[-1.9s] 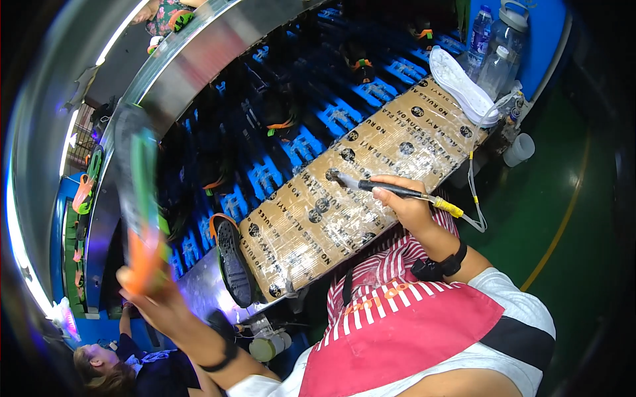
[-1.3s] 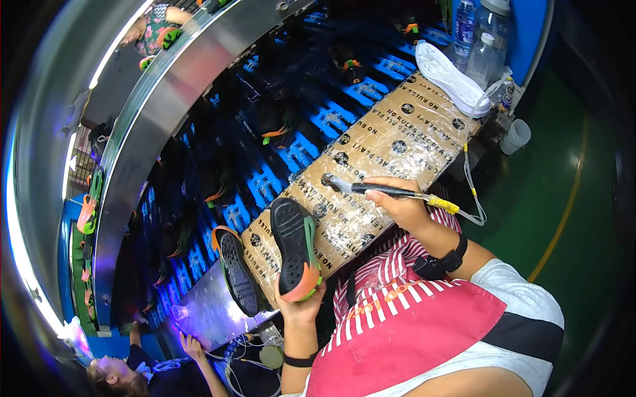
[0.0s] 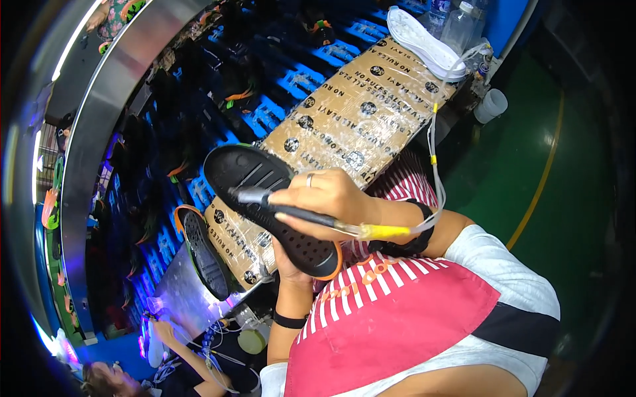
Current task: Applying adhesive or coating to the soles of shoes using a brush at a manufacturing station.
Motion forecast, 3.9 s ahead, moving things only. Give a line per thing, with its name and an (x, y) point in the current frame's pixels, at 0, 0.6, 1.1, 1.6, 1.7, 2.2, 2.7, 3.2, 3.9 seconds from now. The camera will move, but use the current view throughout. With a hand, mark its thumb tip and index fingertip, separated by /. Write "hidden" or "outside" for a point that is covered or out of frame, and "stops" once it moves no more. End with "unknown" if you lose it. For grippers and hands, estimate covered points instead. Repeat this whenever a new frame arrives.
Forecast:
glue brush with yellow tape and feed tube: (310, 216) (317, 260) (309, 243) (316, 254) (315, 250) (319, 255) (329, 254) (327, 250) (334, 255)
black shoe sole with orange and green trim: (268, 208) (237, 204) (229, 214) (209, 224) (205, 228) (203, 217) (230, 199) (284, 189) (292, 201)
left hand: (268, 229)/(292, 209) (244, 238)/(279, 208) (236, 237)/(262, 206) (217, 248)/(234, 211) (215, 255)/(233, 213) (212, 253)/(242, 210) (222, 240)/(245, 213) (246, 221)/(265, 209) (254, 221)/(272, 214)
right hand: (288, 225)/(278, 215) (292, 257)/(280, 248) (290, 250)/(278, 238) (297, 269)/(283, 259) (298, 274)/(282, 264) (305, 270)/(288, 264) (316, 275)/(297, 272) (310, 268)/(295, 264) (320, 265)/(303, 264)

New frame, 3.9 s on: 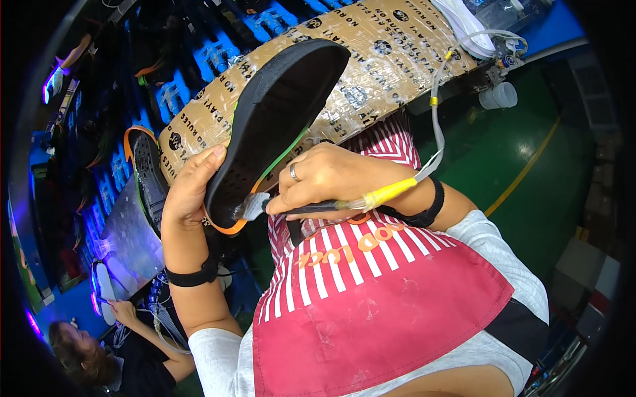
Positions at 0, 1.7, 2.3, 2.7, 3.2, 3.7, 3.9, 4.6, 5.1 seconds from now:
glue brush with yellow tape and feed tube: (320, 206) (297, 117) (288, 136) (287, 152) (289, 196) (296, 196) (300, 199) (322, 216) (318, 220)
black shoe sole with orange and green trim: (273, 129) hidden hidden hidden (177, 138) (150, 154) (141, 153) (232, 126) (254, 163)
right hand: (300, 217)/(280, 213) (251, 128)/(249, 104) (248, 140)/(244, 121) (245, 167)/(236, 144) (255, 223)/(234, 206) (267, 220)/(243, 207) (272, 225)/(248, 215) (298, 234)/(277, 235) (298, 224)/(277, 224)

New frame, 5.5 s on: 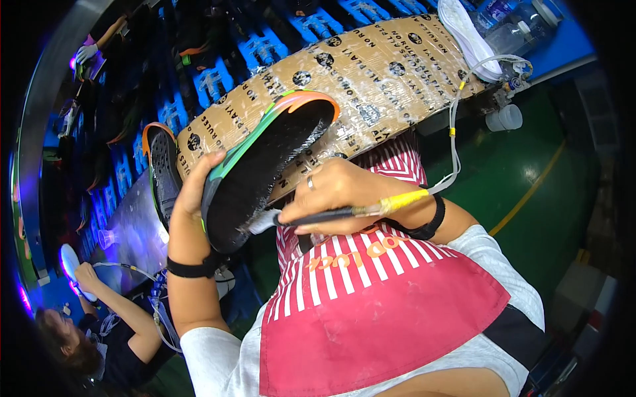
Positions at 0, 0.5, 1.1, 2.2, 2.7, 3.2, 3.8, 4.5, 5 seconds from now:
glue brush with yellow tape and feed tube: (330, 214) (344, 131) (351, 133) (374, 126) (365, 123) (361, 123) (358, 120) (340, 116) (333, 115)
black shoe sole with orange and green trim: (263, 167) (276, 160) (223, 131) hidden hidden hidden hidden hidden hidden
black shoe sole with orange and green trim: (163, 171) (163, 171) (163, 171) (163, 171) (163, 171) (163, 171) (128, 188) (45, 289) hidden
left hand: (235, 167)/(248, 151) (229, 164)/(274, 154) (182, 190)/(150, 173) (124, 116)/(111, 84) (134, 257)/(116, 253) (198, 233)/(168, 247) (155, 213)/(145, 219) (74, 339)/(62, 313) unknown
right hand: (307, 230)/(292, 222) (314, 135)/(310, 118) (321, 139)/(315, 119) (344, 130)/(341, 112) (343, 131)/(338, 114) (344, 130)/(339, 115) (341, 128)/(338, 113) (333, 118)/(329, 105) (315, 126)/(311, 112)

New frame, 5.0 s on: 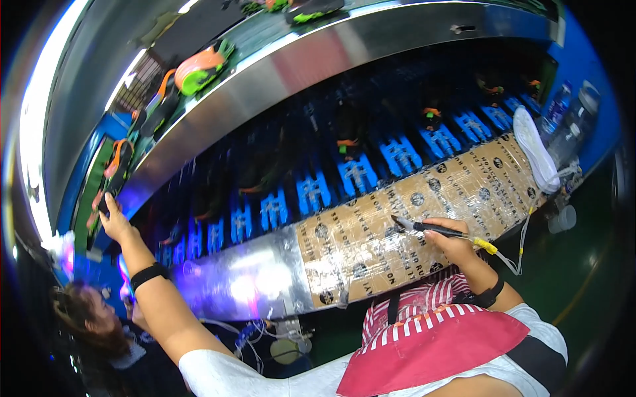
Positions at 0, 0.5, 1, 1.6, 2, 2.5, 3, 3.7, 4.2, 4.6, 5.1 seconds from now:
glue brush with yellow tape and feed tube: (439, 229) (444, 228) (447, 231) (479, 230) (483, 226) (481, 234) (468, 248) (422, 278) (409, 301) (411, 316) (420, 295)
black shoe sole with orange and green trim: (116, 177) (129, 144) (132, 128) (132, 128) (132, 128) (132, 128) hidden hidden hidden hidden hidden
black shoe sole with orange and green trim: (204, 68) (204, 68) (204, 68) (196, 93) (371, 250) (380, 250) (371, 257) (368, 254) (360, 243) (335, 241) (317, 242)
left hand: (107, 194)/(105, 203) (116, 168)/(115, 177) (116, 136)/(95, 140) (185, 166)/(167, 125) (361, 306)/(352, 295) (360, 268)/(392, 259) (359, 273)/(396, 263) (363, 275)/(388, 258) (354, 274)/(380, 257) (337, 264)/(363, 243) (316, 268)/(348, 241)
right hand: (426, 236)/(424, 225) (430, 232)/(429, 222) (430, 235)/(429, 224) (465, 233)/(464, 221) (470, 224)/(468, 212) (469, 237)/(466, 224) (450, 252)/(447, 240) (406, 280)/(406, 266) (400, 290)/(398, 276) (395, 315)/(390, 306) (402, 312)/(392, 302)

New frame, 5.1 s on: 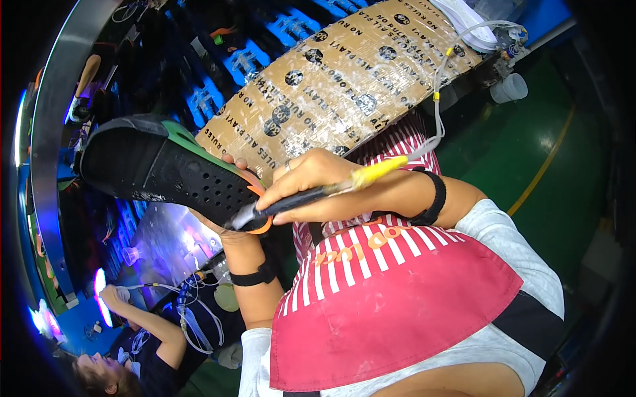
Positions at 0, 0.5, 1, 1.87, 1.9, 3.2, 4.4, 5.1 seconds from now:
glue brush with yellow tape and feed tube: (303, 198) (319, 215) (324, 214) (330, 176) (328, 169) (277, 137) (279, 192) (297, 203)
black shoe sole with orange and green trim: (174, 173) (211, 136) (272, 138) (209, 136) (189, 140) (267, 158) (230, 143) (187, 163)
left hand: (184, 202)/(208, 156) (191, 183)/(227, 154) (229, 165)/(252, 152) (198, 168)/(213, 148) (191, 174)/(199, 150) (241, 191)/(275, 155) (223, 188)/(252, 150) (183, 209)/(200, 146)
right hand: (285, 225)/(266, 216) (301, 232)/(281, 228) (304, 232)/(287, 230) (307, 202)/(288, 188) (307, 196)/(288, 178) (249, 135)/(248, 118) (257, 186)/(246, 174) (279, 223)/(259, 211)

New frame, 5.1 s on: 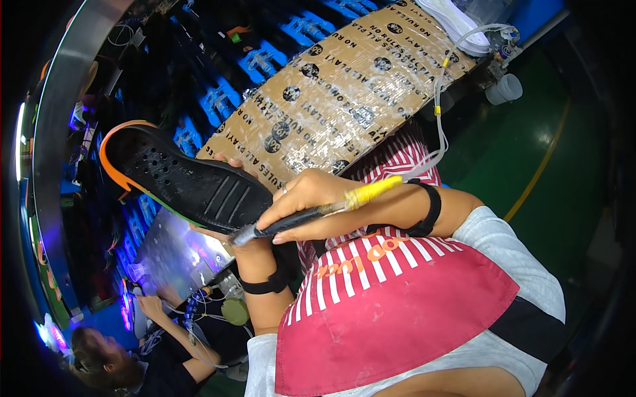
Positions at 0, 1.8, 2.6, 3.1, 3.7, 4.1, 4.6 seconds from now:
glue brush with yellow tape and feed tube: (298, 218) (329, 232) (325, 137) (313, 169) (329, 140) (315, 136) (295, 139)
black shoe sole with orange and green trim: (189, 181) (275, 187) (272, 186) (221, 181) (198, 185) (94, 268) (40, 248)
left hand: (186, 225)/(201, 163) (235, 177)/(252, 177) (236, 189)/(265, 174) (201, 216)/(218, 183) (197, 227)/(171, 223) (104, 356)/(90, 334) (38, 269)/(43, 270)
right hand: (281, 238)/(262, 227) (315, 238)/(293, 241) (295, 160)/(291, 150) (293, 182)/(282, 169) (314, 152)/(306, 137) (301, 151)/(292, 138) (281, 153)/(274, 142)

